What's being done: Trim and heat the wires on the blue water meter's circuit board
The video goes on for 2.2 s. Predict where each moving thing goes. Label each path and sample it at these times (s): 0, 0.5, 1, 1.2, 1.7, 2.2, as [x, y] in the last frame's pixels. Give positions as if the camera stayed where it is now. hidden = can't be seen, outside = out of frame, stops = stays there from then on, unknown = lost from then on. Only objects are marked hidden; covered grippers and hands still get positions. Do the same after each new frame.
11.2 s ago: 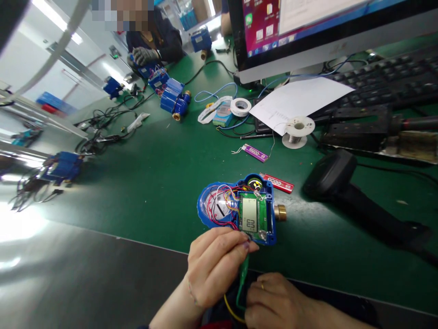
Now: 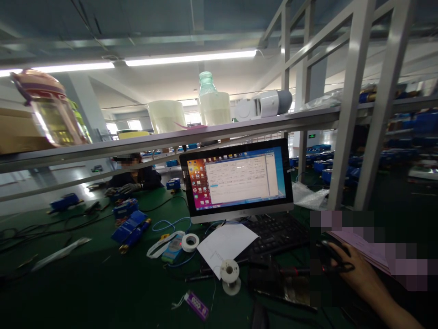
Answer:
black barcode scanner: [260, 318] [260, 318] [260, 318] [260, 318] outside outside
black computer mouse: hidden [329, 252] [326, 259] [325, 264] [319, 280] [319, 280]

